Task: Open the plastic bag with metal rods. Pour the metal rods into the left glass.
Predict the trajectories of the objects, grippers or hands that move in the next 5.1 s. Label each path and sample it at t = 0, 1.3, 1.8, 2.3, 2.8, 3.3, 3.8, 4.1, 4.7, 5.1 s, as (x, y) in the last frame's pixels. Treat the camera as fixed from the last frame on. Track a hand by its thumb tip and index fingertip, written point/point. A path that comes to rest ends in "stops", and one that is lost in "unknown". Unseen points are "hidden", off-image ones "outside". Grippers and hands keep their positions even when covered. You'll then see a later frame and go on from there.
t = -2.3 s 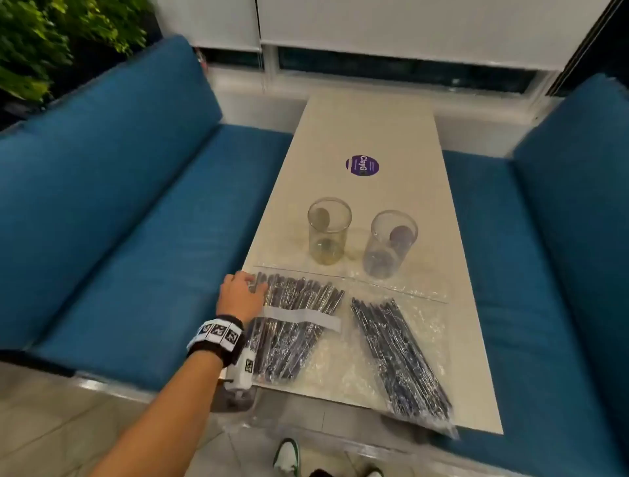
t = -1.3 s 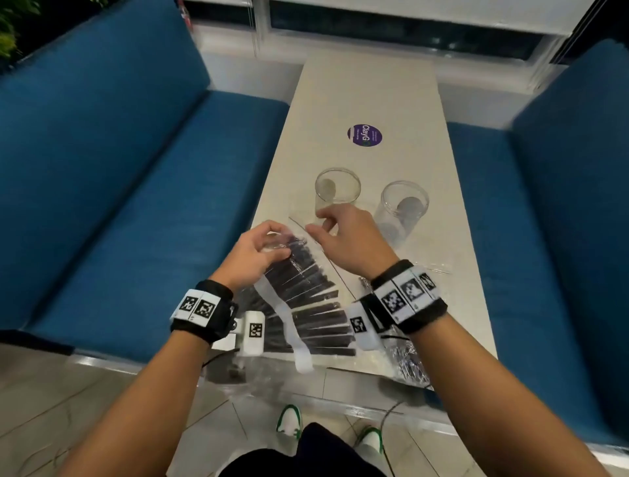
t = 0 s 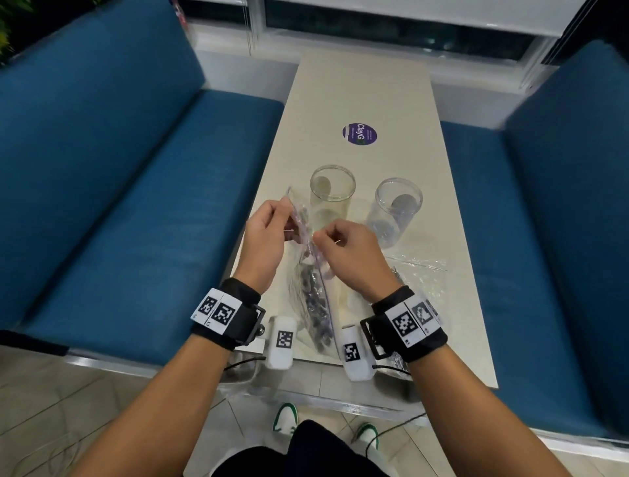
clear zip plastic bag with white label: (314, 280) (315, 251) (310, 236) (323, 260) (310, 254) (299, 252) (293, 231) (305, 212) (342, 155) (344, 145)
bundle of wrapped metal rods: (313, 300) (318, 275) (321, 249) (315, 266) (305, 263) (295, 260) (292, 236) (309, 218) (348, 160) (353, 150)
left hand: (287, 199)/(294, 219) (307, 234)/(308, 250) (284, 227)/(287, 241) (300, 249)/(307, 239) (294, 236)/(296, 221) (317, 240)/(308, 235) (298, 208)/(301, 213) (309, 197)/(320, 195) (308, 157)/(357, 190) (334, 213)/(297, 181)
right hand: (317, 230)/(319, 242) (337, 240)/(333, 245) (320, 265)/(340, 229) (352, 249)/(357, 224) (328, 250)/(331, 232) (325, 253)/(314, 240) (311, 264)/(341, 228) (324, 242)/(354, 201) (380, 123)/(389, 119) (369, 109)/(376, 106)

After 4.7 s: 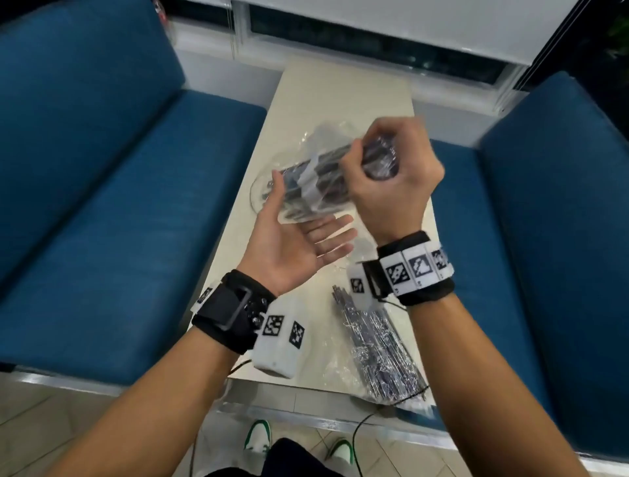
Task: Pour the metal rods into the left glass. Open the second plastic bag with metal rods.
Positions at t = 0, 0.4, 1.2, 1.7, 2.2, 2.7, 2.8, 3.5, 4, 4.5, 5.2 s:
clear zip plastic bag with white label: (322, 177) (323, 161) (317, 164) (320, 150) (344, 80) (339, 225) (326, 243) (293, 272) (267, 285) (277, 289) (260, 280)
bundle of wrapped metal rods: (329, 177) (335, 166) (323, 175) (320, 180) (314, 197) stops
clear zip plastic bag: (375, 342) (375, 342) (375, 342) (375, 342) (375, 342) (375, 342) (375, 342) (375, 342) (373, 331) (376, 338) (377, 305)
bundle of dark wrapped metal rods: (378, 346) (378, 346) (378, 346) (378, 346) (378, 346) (378, 346) (378, 346) (378, 346) (365, 336) (372, 346) (373, 319)
left hand: (287, 177)/(337, 211) (313, 230)/(276, 195) (330, 222)/(299, 183) (333, 223)/(303, 191) (330, 223)/(286, 187) (279, 237)/(290, 242) (284, 239)/(304, 242) (280, 255)/(305, 259) (260, 293)/(270, 271) (292, 287)/(281, 262) (386, 245)/(368, 255)
right hand: (362, 148)/(371, 145) (352, 130)/(358, 127) (312, 125)/(324, 120) (341, 117)/(334, 91) (393, 17)/(394, 6) (403, 172)/(418, 163) (363, 214)/(375, 208) (296, 283)/(305, 262) (362, 291)/(357, 279) (373, 290)/(375, 283) (361, 271)/(386, 272)

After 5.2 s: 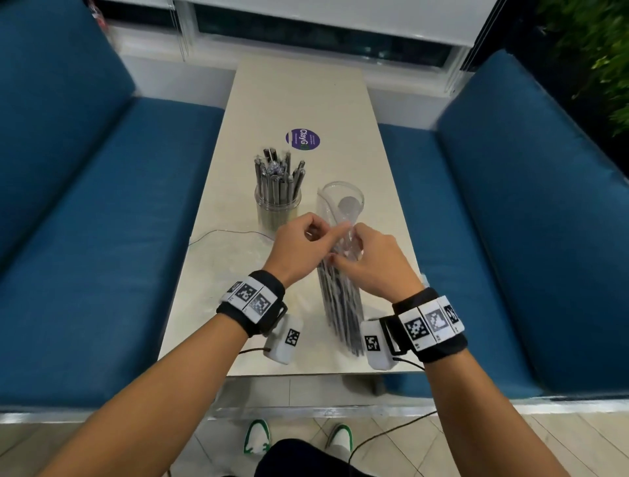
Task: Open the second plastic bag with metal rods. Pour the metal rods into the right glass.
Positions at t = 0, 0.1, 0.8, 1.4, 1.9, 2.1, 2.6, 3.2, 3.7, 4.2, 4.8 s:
clear zip plastic bag: (341, 280) (342, 284) (356, 290) (368, 277) (363, 281) (359, 266) (356, 268) (349, 268) (365, 275) (368, 268) (391, 228)
bundle of dark wrapped metal rods: (341, 295) (342, 301) (354, 303) (368, 284) (361, 290) (357, 271) (349, 276) (355, 280) (367, 282) (366, 266) (385, 226)
left hand: (346, 223)/(331, 236) (344, 227)/(332, 237) (339, 235)/(344, 234) (331, 231)/(333, 236) (331, 242)/(339, 248) (316, 234)/(323, 241) (324, 244)/(325, 237) (297, 218)/(328, 238) (323, 199)/(326, 214) (354, 220)/(376, 231) (379, 191)/(377, 196)
right hand: (326, 252)/(349, 250) (328, 251)/(342, 254) (346, 215)/(355, 234) (384, 232)/(376, 238) (371, 246)/(376, 249) (384, 232)/(388, 245) (400, 257)/(388, 254) (382, 299)/(356, 252) (353, 290)/(362, 248) (354, 250)/(355, 235) (407, 256)/(441, 236)

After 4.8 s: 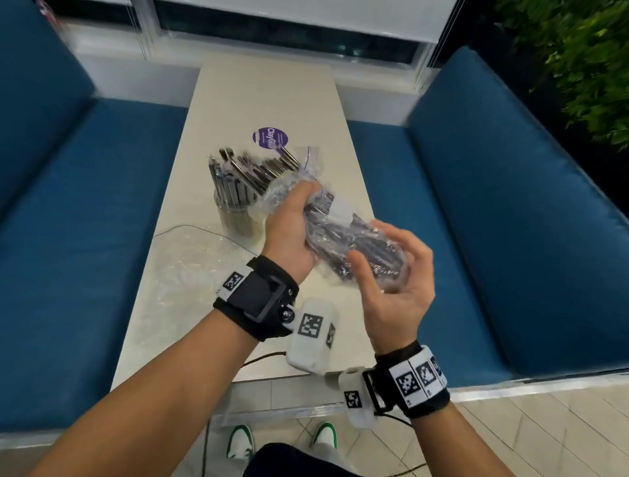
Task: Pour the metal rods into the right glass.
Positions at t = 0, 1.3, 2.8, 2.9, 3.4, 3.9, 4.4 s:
clear zip plastic bag: (334, 226) (340, 168) (343, 145) (335, 147) (315, 157) (306, 153) (317, 129)
bundle of dark wrapped metal rods: (329, 224) (349, 191) (344, 160) (338, 160) (316, 174) (307, 177) (307, 197)
left hand: (328, 188)/(328, 193) (336, 167)/(359, 168) (318, 211)/(283, 182) (320, 211)/(284, 185) (322, 211)/(285, 190) (323, 211)/(284, 193) (323, 216)/(279, 188)
right hand: (356, 253)/(388, 231) (328, 171)/(349, 144) (370, 120)/(383, 105) (361, 120)/(374, 105) (316, 123)/(329, 107) (312, 132)/(302, 99) (344, 102)/(338, 74)

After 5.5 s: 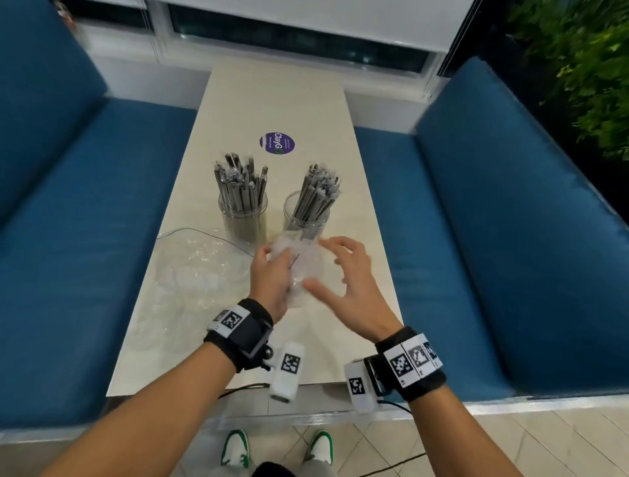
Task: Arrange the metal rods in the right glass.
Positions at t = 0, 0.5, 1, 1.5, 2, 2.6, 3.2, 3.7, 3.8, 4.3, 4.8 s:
clear zip plastic bag: (300, 264) (305, 286) (300, 307) (295, 314) stops
left hand: (290, 252)/(285, 245) (298, 269)/(311, 270) (286, 282)/(292, 273) (284, 232)/(284, 220) (318, 230)/(281, 192) (317, 229)/(282, 193) stops
right hand: (307, 278)/(315, 243) (303, 278)/(309, 269) (305, 312)/(305, 298) (327, 242)/(339, 217) (307, 196)/(314, 178) (303, 183)/(303, 181) (302, 176)/(298, 178) (309, 156)/(310, 146) (299, 174)/(295, 171) (318, 167)/(310, 156) (313, 164)/(304, 165)

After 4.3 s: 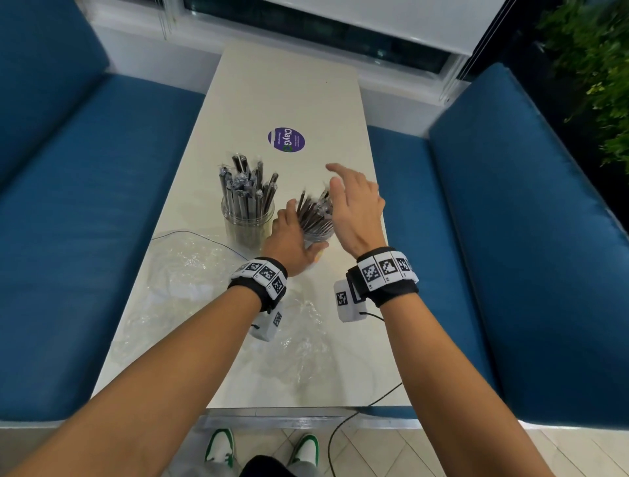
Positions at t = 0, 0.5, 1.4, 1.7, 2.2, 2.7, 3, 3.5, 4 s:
right hand: (334, 181)/(327, 166) (329, 176)/(319, 175) (297, 206)/(317, 172) (309, 192)/(309, 195) (338, 157)/(334, 158) (323, 175)/(314, 175) (329, 181)/(314, 187) (289, 203)/(288, 190) (293, 199)/(301, 192)

